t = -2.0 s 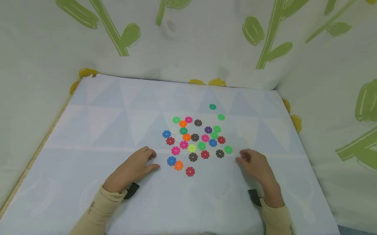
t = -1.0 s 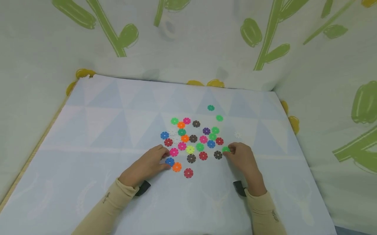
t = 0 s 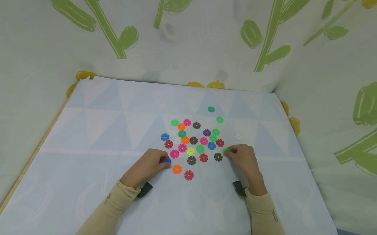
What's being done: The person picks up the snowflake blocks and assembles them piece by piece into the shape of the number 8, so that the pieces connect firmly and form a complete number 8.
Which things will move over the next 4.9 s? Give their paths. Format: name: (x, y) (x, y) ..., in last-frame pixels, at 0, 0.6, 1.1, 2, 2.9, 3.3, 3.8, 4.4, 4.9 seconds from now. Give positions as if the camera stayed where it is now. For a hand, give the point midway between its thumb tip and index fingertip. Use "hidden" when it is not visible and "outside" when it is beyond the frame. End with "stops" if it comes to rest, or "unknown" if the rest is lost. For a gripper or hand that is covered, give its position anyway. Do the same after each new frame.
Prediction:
blue snowflake block: (167, 160) (165, 159) (168, 160) (177, 167) (178, 169) (179, 171) (179, 173) (180, 177) (179, 180)
light green snowflake block: (226, 150) (222, 146) (207, 148) (184, 163) (184, 164) (184, 167) (182, 170) stops
left hand: (169, 167) (165, 163) (167, 162) (177, 169) (179, 172) (179, 173) (178, 174) (183, 173) (182, 175)
right hand: (225, 153) (221, 149) (206, 152) (183, 165) (183, 168) (183, 169) (182, 172) (181, 170) (194, 162)

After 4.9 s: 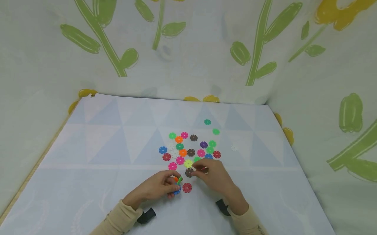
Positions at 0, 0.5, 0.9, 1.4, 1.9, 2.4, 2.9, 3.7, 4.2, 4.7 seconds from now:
white snowflake block: (234, 148) (234, 148) (234, 148) (234, 148) (235, 148) (227, 147) (215, 150) (195, 158) (184, 168) (180, 174)
right hand: (191, 172) (240, 154) (243, 157) (236, 150) (234, 150) (226, 149) (214, 151) (193, 163) (182, 174) (179, 177)

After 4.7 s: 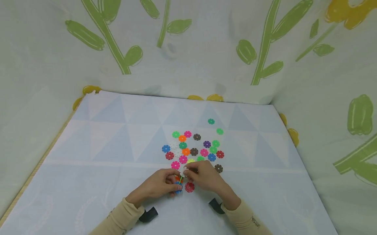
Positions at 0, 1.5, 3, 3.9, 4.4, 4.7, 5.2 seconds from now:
left hand: (181, 184) (177, 193) (178, 189) stops
right hand: (182, 176) (177, 180) (226, 153) (228, 158) (223, 157) stops

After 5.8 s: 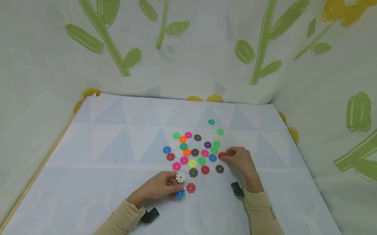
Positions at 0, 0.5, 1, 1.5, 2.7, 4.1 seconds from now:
red snowflake block: (222, 155) (215, 154) (202, 161) (191, 166) (188, 170) (187, 173)
right hand: (223, 158) (214, 156) (202, 163) (191, 170) (188, 174) (194, 168)

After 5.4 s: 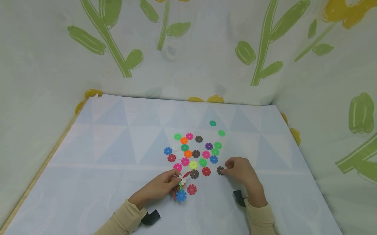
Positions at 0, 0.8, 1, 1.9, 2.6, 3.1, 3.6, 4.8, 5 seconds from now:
red snowflake block: (186, 175) (186, 174) (186, 174) (186, 172) (185, 173) (184, 174) (184, 176) (177, 174) (177, 174)
dark brown snowflake block: (220, 170) (219, 169) (218, 170) (208, 163) (192, 165) (189, 168) (189, 170) (182, 168) (182, 168)
left hand: (181, 183) (181, 183) (181, 183) (181, 181) (181, 181) (180, 181) (181, 182) (180, 175) (180, 175)
right hand: (223, 171) (218, 173) (218, 173) (207, 165) (190, 167) (186, 169) (186, 171) (179, 169) (179, 169)

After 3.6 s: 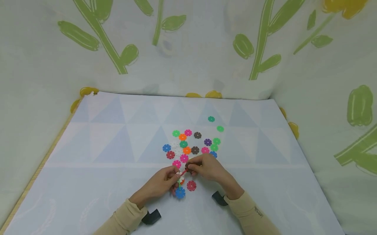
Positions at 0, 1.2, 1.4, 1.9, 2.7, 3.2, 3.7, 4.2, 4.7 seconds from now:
white snowflake block: (180, 178) (175, 182) (176, 181) (175, 182) (176, 183) (176, 184) (177, 184) (176, 183) (175, 180)
red snowflake block: (183, 174) (177, 172) (176, 172) (176, 171) (177, 173) (177, 173) (177, 173) (176, 172) (175, 170)
dark brown snowflake block: (188, 167) (181, 166) (181, 166) (181, 166) (182, 167) (182, 168) (183, 168) (182, 167) (180, 165)
light green snowflake block: (216, 141) (216, 141) (216, 141) (216, 141) (216, 141) (216, 141) (218, 140) (216, 137) (205, 142)
left hand: (180, 179) (179, 172) (179, 172) (180, 173) (180, 174) (180, 175) (180, 175) (180, 174) (178, 171)
right hand: (186, 169) (178, 166) (178, 166) (214, 146) (222, 144) (218, 141) (218, 141) (216, 138) (204, 144)

